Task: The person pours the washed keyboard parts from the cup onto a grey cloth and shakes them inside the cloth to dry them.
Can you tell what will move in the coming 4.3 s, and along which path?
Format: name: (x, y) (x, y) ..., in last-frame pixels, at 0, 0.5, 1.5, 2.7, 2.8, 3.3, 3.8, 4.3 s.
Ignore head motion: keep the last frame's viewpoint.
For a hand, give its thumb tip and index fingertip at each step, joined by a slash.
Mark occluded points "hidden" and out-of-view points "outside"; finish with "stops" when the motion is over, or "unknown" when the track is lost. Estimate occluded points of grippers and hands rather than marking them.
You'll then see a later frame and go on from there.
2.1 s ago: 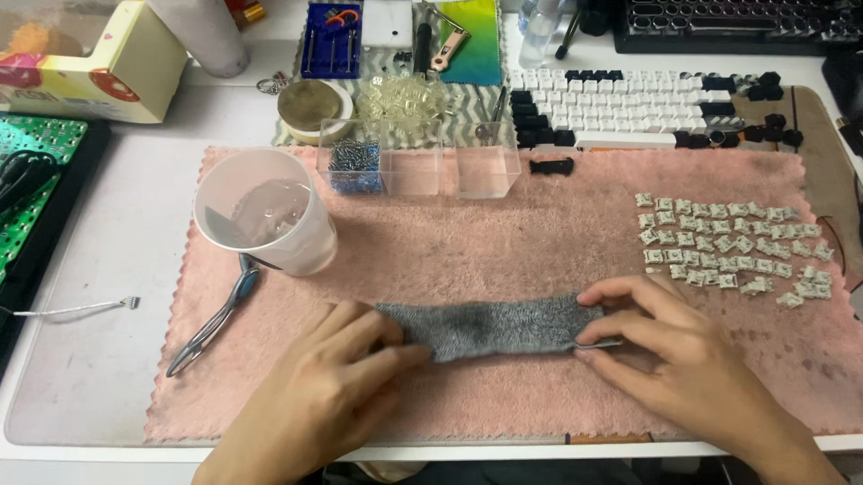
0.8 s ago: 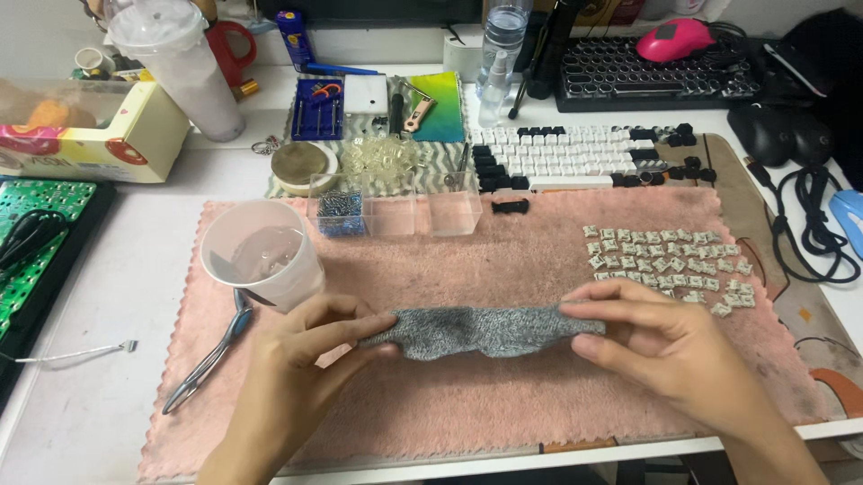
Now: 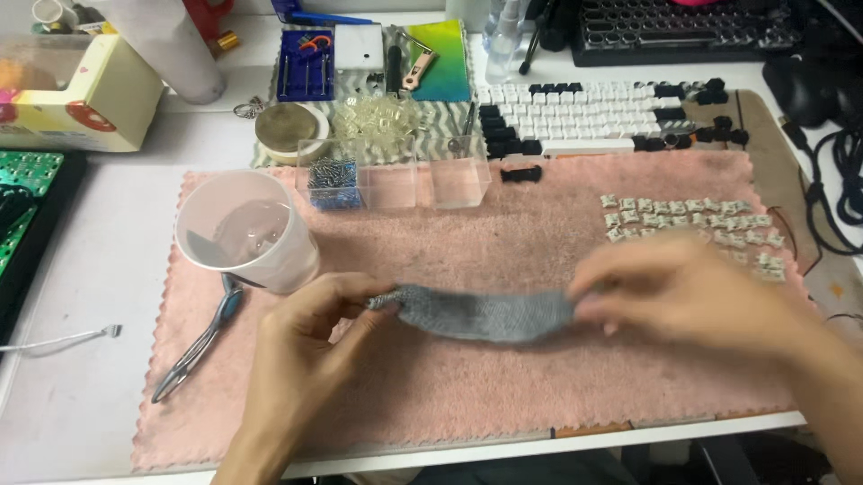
grey cloth: (483, 315) (466, 297) (537, 243) (502, 298) (473, 266) (510, 247) (537, 217) (548, 230)
left hand: (391, 316)/(392, 298) (382, 308)/(373, 288) (395, 318)/(394, 297) (404, 304)/(399, 282) (403, 298)/(397, 280) (411, 301)/(406, 284) stops
right hand: (584, 325)/(558, 330) (569, 305)/(550, 292) (690, 290)/(715, 237) (625, 287)/(618, 238) (556, 303)/(540, 290) (588, 286)/(589, 265) (648, 298)/(643, 295) (697, 218)/(691, 207)

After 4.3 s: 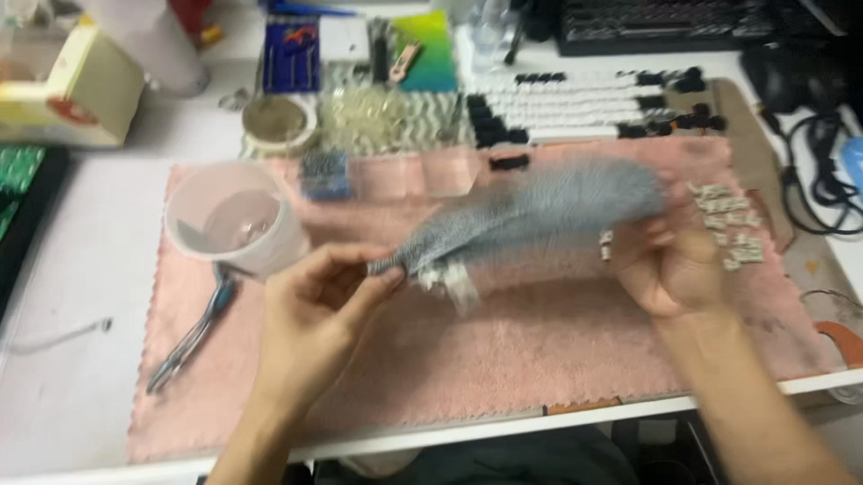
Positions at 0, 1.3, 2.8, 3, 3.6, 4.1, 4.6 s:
grey cloth: (533, 212) (473, 272) (448, 269) (477, 262) (478, 277) (482, 275) (479, 265)
bunch of white switch housings: hidden hidden (481, 262) (481, 262) (481, 262) (465, 257) (455, 261)
left hand: (399, 286)/(394, 263) outside (421, 355)/(429, 340) (449, 314)/(468, 295) (447, 337)/(462, 318) (425, 278)/(426, 263) (432, 292)/(423, 266)
right hand: (676, 195)/(670, 184) outside (509, 281)/(482, 264) (534, 346)/(489, 317) (520, 291)/(501, 252) (460, 288)/(466, 234) (434, 311)/(434, 250)

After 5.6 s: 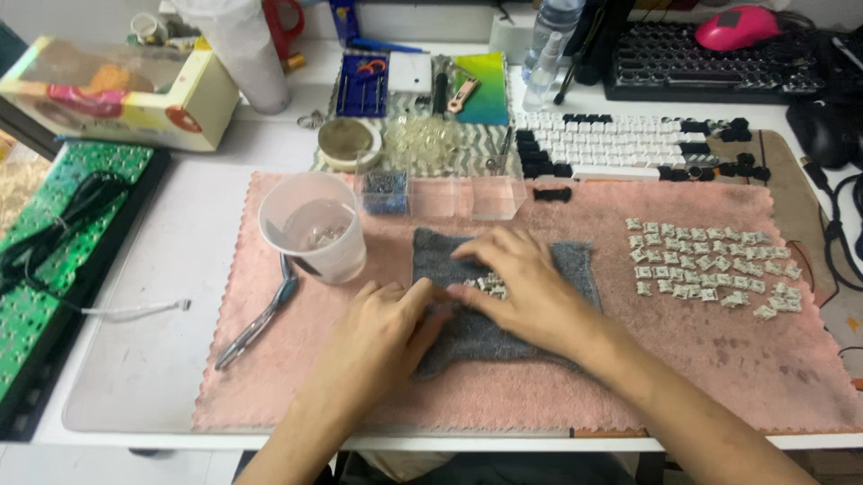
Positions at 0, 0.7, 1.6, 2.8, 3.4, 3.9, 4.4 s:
grey cloth: (496, 310) (491, 312) (486, 302) (503, 299) (452, 312) stops
bunch of white switch housings: (488, 286) (503, 302) (536, 306) (576, 274) (437, 217) (276, 175) (318, 235)
left hand: (446, 321)/(427, 317) (459, 350)/(444, 305) (455, 346)/(440, 312) (453, 345)/(438, 319) (535, 337)/(544, 321) (553, 326)/(577, 310) (310, 331)/(319, 320)
right hand: (451, 300)/(452, 268) (474, 307)/(481, 302) (511, 306)/(522, 297) (542, 271)/(556, 306) (371, 162)/(401, 202) (205, 179)/(248, 203) (222, 172)/(233, 187)

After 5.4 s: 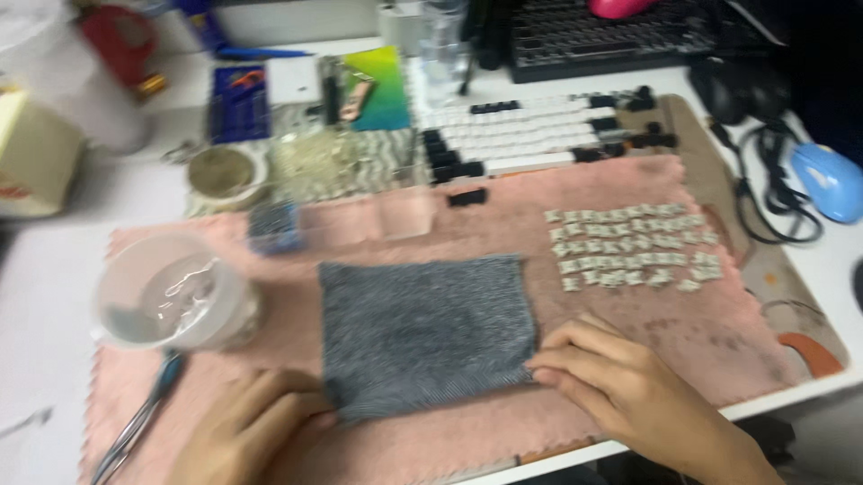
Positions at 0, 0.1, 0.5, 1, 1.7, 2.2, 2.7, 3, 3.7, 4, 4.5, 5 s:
bunch of white switch housings: (600, 269) (600, 269) (600, 269) (591, 275) (593, 281) (599, 292) (597, 292) (600, 292) (620, 291) (547, 285) (364, 353) (382, 338)
left hand: (331, 429)/(331, 413) (322, 425)/(319, 408) (366, 421)/(368, 416) (357, 417)/(362, 426) (440, 410)/(429, 391) (445, 404)/(427, 392) (437, 392)/(431, 382) (438, 402)/(420, 398) (350, 443)/(365, 411) (316, 466)/(343, 427) (315, 467)/(322, 450) (347, 439)/(340, 389)
right hand: (545, 390)/(527, 384) (559, 387)/(539, 381) (575, 308)/(562, 275) (560, 318)/(568, 271) (557, 285)/(578, 274) (564, 294)/(591, 290) (565, 285)/(590, 290) (569, 285)/(587, 290) (573, 274)/(612, 306) (476, 282)/(516, 321) (304, 371)/(328, 350) (529, 311)/(521, 296)

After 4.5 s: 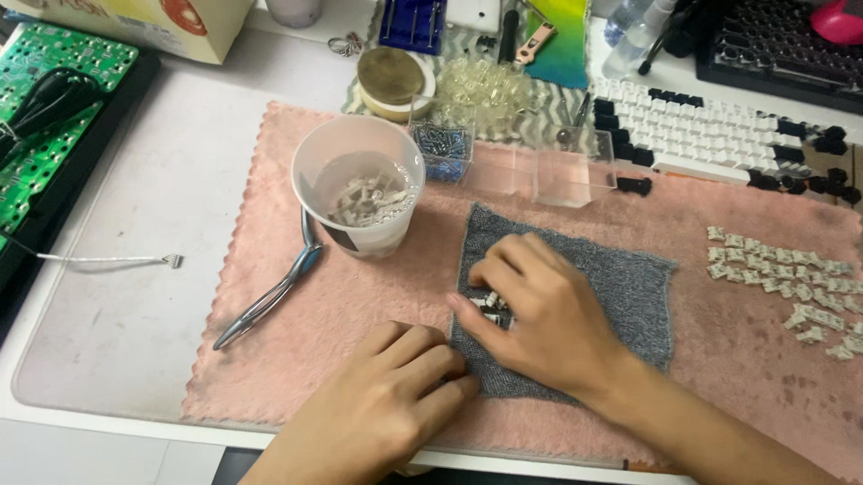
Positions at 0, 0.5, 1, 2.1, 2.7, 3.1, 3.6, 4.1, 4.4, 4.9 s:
bunch of white switch housings: (491, 309) (514, 301) stops
bunch of white switch housings: (825, 330) (825, 330) (825, 330) (791, 339) (785, 349) (775, 360) (621, 312) (573, 302) (588, 322) (588, 322)
left hand: (464, 406)/(467, 391) (492, 389)/(502, 338) (478, 326)/(485, 287) (648, 390)/(636, 362) (562, 383)/(560, 355) (527, 377)/(527, 356) (486, 372)/(482, 349) (533, 373)/(549, 258) (549, 340)/(573, 302) (573, 360)/(601, 298)
right hand: (452, 307)/(479, 295) (719, 329)/(713, 310) (824, 366)/outside (769, 341)/(798, 324) (763, 333)/(785, 336) (778, 341)/(786, 360) (628, 298)/(621, 307) (635, 323)/(621, 315) (780, 345)/(761, 325) (831, 329)/(858, 300)

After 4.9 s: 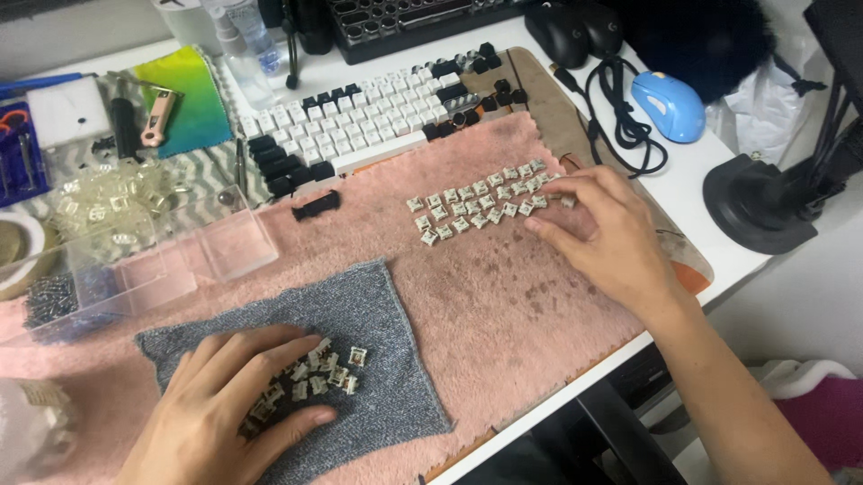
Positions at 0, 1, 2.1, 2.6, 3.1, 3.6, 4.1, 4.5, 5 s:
grey cloth: (297, 377) (297, 377) (297, 377) (297, 377) (297, 377) (297, 377) (297, 377) (309, 383) (312, 370)
small bunch of white switch housings: (534, 203) (526, 219) (527, 238) (213, 420) hidden hidden hidden hidden hidden
left hand: (328, 421)/(318, 347) (319, 429)/(314, 363) outside outside/(167, 451) (289, 426)/(283, 355) (248, 482)/(230, 392) outside/(172, 458) outside (142, 444)/(136, 440)
right hand: (532, 235)/(540, 197) (505, 251)/(514, 218) (527, 259)/(523, 240) (241, 432)/(221, 406) (346, 415)/(301, 347) (381, 359)/(356, 343) (444, 434)/(429, 414) (472, 448)/(459, 425) (461, 413)/(438, 402)

